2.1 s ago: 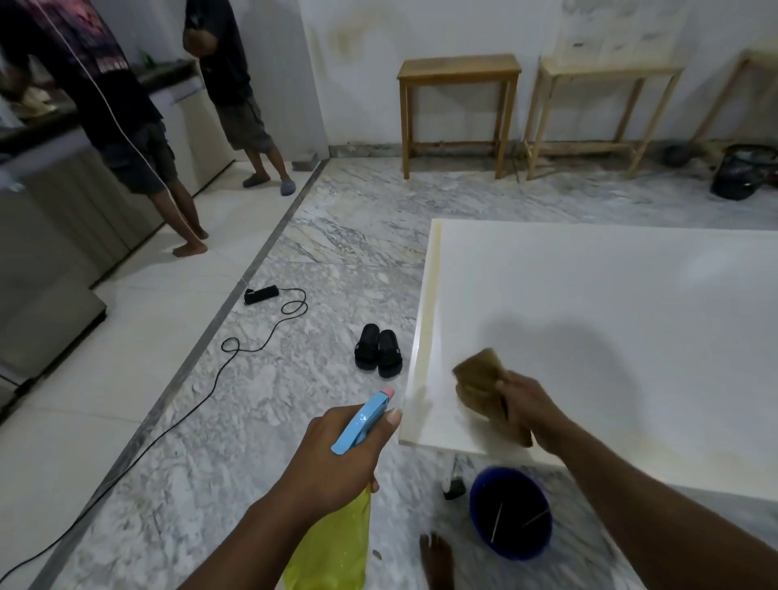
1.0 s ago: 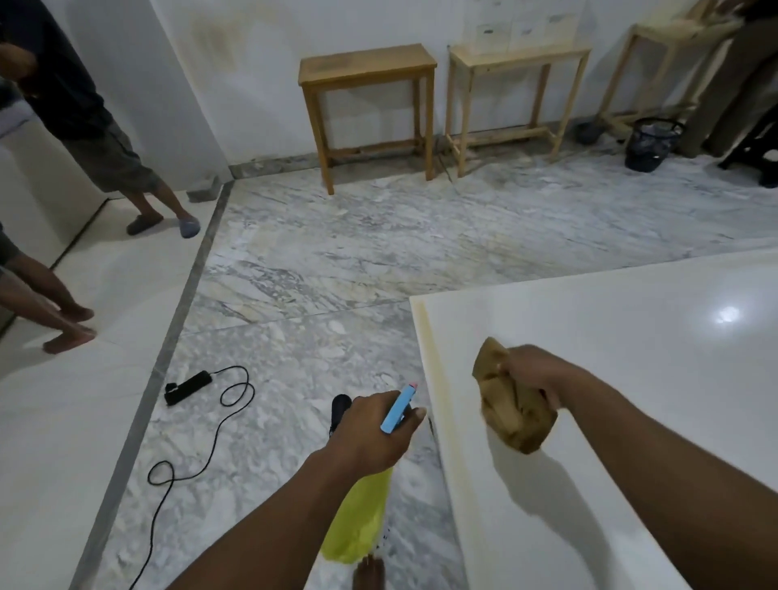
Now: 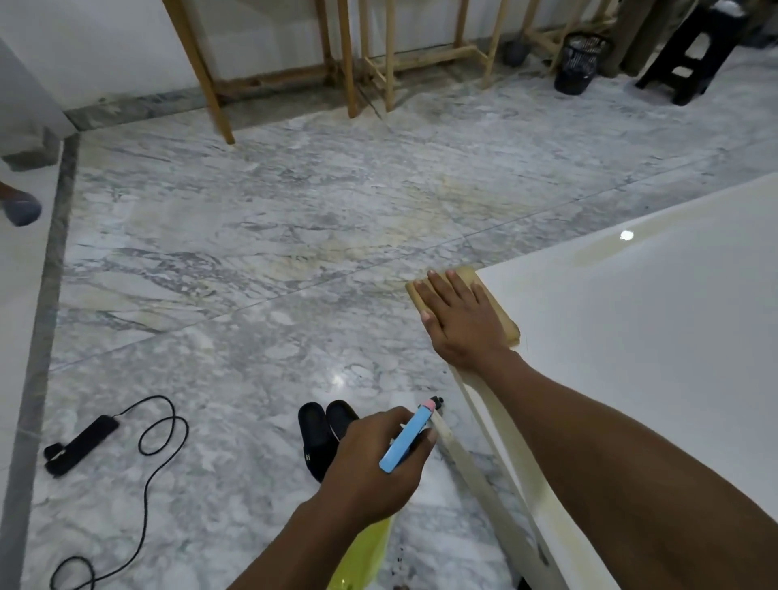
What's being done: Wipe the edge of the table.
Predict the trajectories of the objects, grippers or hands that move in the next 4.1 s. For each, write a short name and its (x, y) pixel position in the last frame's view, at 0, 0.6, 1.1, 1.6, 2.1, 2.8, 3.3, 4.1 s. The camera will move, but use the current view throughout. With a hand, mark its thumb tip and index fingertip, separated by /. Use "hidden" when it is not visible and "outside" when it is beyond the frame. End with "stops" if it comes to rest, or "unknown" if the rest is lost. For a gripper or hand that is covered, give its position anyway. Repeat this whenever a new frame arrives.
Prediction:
yellow spray bottle with blue trigger: (368, 532) outside outside outside outside (312, 562) outside outside
tan folded rag: (477, 307) (590, 488) outside outside outside (449, 313) (500, 399) outside
left hand: (435, 428)/(414, 454) outside outside outside outside (383, 457)/(356, 484) (454, 541)/(420, 581) outside
right hand: (429, 311)/(422, 279) (527, 500)/(515, 440) outside outside outside (410, 327)/(410, 292) (471, 431)/(451, 375) outside

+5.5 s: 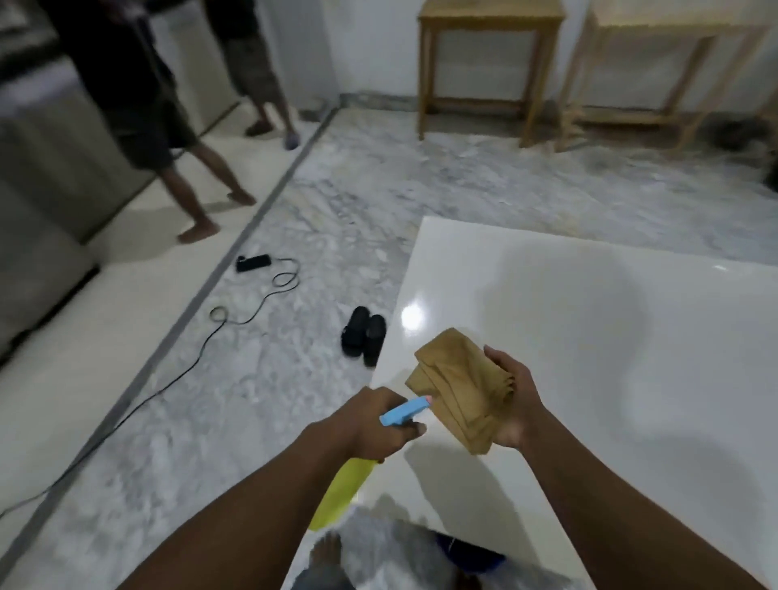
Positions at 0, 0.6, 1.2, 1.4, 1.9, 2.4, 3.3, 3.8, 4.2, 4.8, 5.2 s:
yellow spray bottle with blue trigger: (353, 472) outside outside outside outside outside outside outside outside outside outside
tan folded rag: (463, 388) (480, 474) (554, 582) (528, 530) (383, 504) (387, 497) (625, 568) outside outside outside outside
left hand: (421, 424)/(391, 432) (462, 524)/(430, 552) outside outside outside outside outside outside outside outside outside
right hand: (484, 350)/(442, 368) (481, 430)/(440, 455) (532, 518)/(531, 578) (494, 495)/(506, 520) (373, 505)/(357, 482) (377, 521)/(349, 489) outside/(583, 560) outside outside outside outside

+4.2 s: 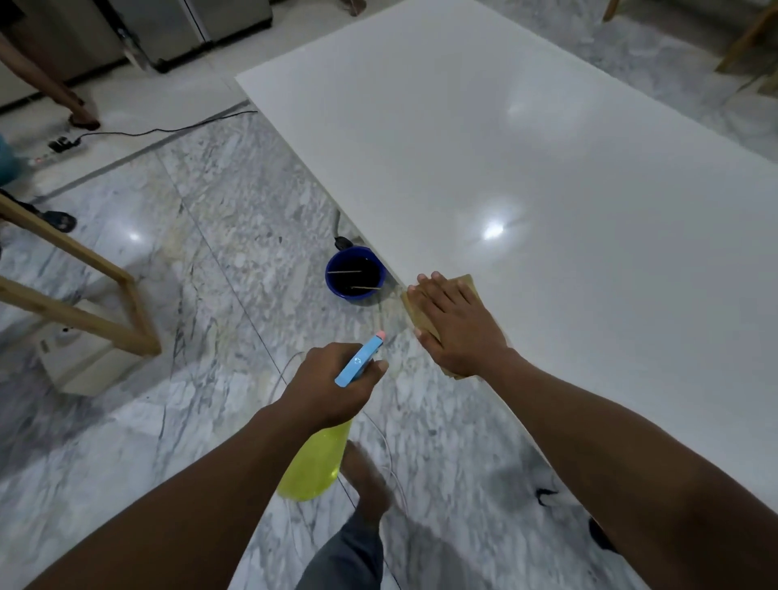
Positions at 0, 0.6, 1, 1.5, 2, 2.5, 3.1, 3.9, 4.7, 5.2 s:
yellow spray bottle with blue trigger: (325, 440) outside outside outside (400, 534) (204, 303) (153, 160) (198, 151) (235, 331) (301, 475)
tan folded rag: (442, 316) (633, 522) outside outside (572, 403) (325, 190) (256, 56) (257, 92) (369, 223) (461, 332)
left hand: (384, 359)/(354, 381) (601, 589)/outside outside outside (499, 438)/(448, 458) (281, 226)/(257, 251) (187, 104)/(172, 132) (229, 111)/(218, 130) (286, 262)/(265, 286) (367, 387)/(338, 410)
right hand: (421, 330)/(418, 289) (603, 559)/(597, 486) outside outside (632, 356)/(552, 357) (357, 138)/(301, 164) (237, 33)/(243, 51) (253, 115)/(244, 98) (372, 259)/(356, 231) (474, 378)/(446, 338)

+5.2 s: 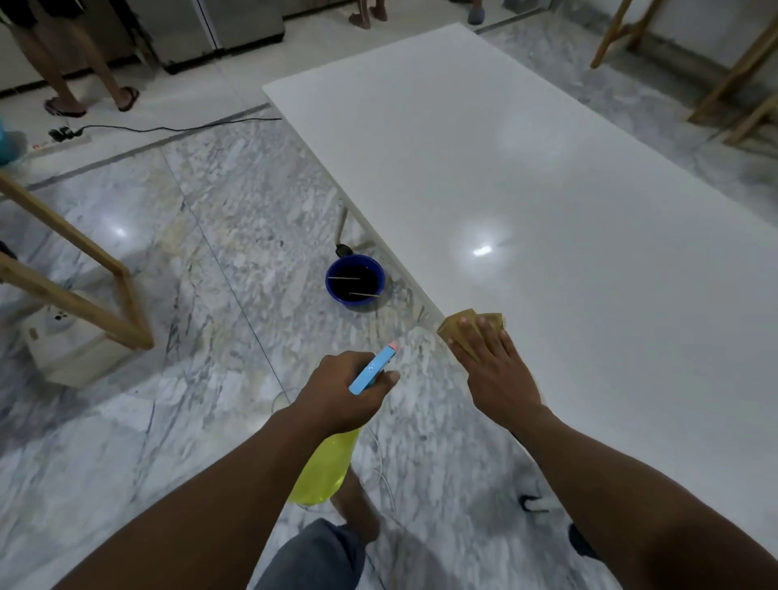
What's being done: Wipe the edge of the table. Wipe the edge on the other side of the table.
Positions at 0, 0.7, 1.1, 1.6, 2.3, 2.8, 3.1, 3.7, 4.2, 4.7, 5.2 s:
yellow spray bottle with blue trigger: (333, 446) outside outside outside outside outside outside outside (695, 585) outside outside
tan folded rag: (470, 332) outside outside outside outside outside outside outside outside outside outside
left hand: (395, 371)/(366, 391) outside outside outside outside outside outside outside outside outside outside
right hand: (480, 374)/(456, 337) outside outside outside outside outside outside outside outside outside outside

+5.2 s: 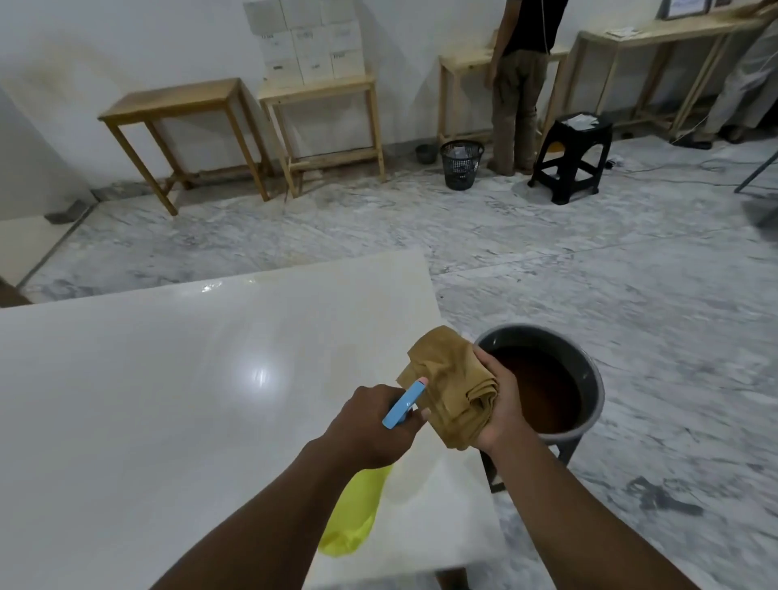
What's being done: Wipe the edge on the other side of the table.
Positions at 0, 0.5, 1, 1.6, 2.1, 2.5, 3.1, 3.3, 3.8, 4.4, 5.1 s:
yellow spray bottle with blue trigger: (361, 485) (380, 332) (384, 278) (386, 299) (388, 366) (381, 533) outside outside outside (677, 399) (609, 237)
tan folded rag: (451, 384) (443, 256) (411, 253) (416, 266) (430, 321) (457, 431) outside outside (582, 497) outside (689, 178)
left hand: (426, 405)/(398, 424) (411, 280)/(396, 297) (414, 236)/(402, 250) (416, 258)/(404, 269) (425, 314)/(414, 325) (431, 440)/(407, 460) outside outside (523, 535)/(475, 555) (758, 317)/(699, 325) (645, 190)/(623, 200)
right hand: (478, 352)/(441, 360) (444, 239)/(442, 241) (408, 256)/(410, 246) (410, 269)/(416, 256) (424, 326)/(431, 308) (450, 440)/(458, 411) (516, 588)/outside (520, 556)/(459, 585) (603, 433)/(537, 447) outside/(770, 276) (701, 140)/(661, 165)

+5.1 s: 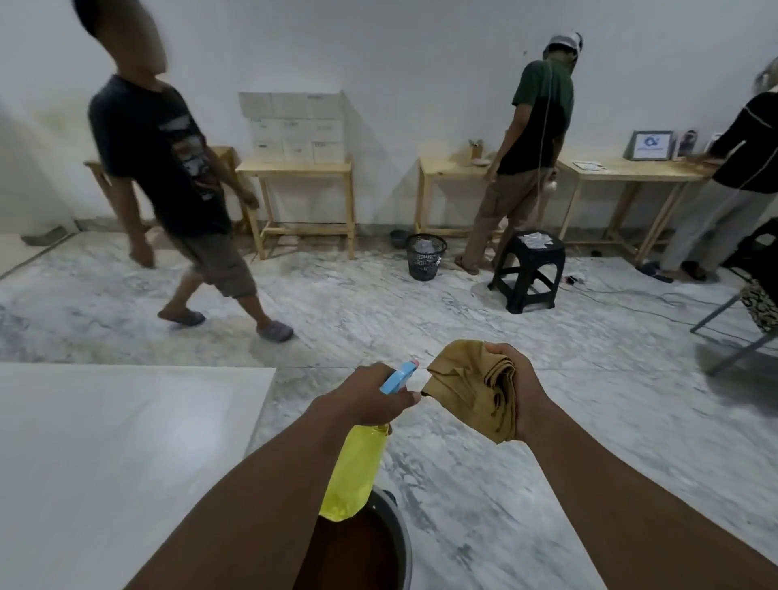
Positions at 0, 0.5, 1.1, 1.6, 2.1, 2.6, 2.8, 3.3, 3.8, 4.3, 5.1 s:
yellow spray bottle with blue trigger: (360, 448) (421, 396) (357, 339) (308, 299) (260, 277) (120, 272) (77, 275) outside outside outside outside
tan folded rag: (473, 387) (498, 321) (405, 270) (336, 244) (248, 236) (112, 238) (68, 242) outside outside outside outside
left hand: (418, 394)/(391, 402) (450, 347)/(433, 356) (367, 301)/(359, 310) (310, 268)/(304, 275) (251, 250)/(246, 258) (118, 244)/(112, 258) (78, 246)/(68, 262) outside outside outside outside
right hand: (483, 350)/(454, 361) (498, 290)/(474, 306) (395, 250)/(393, 262) (327, 225)/(321, 238) (235, 218)/(229, 238) (94, 221)/(90, 240) (50, 224)/(46, 245) outside outside outside outside

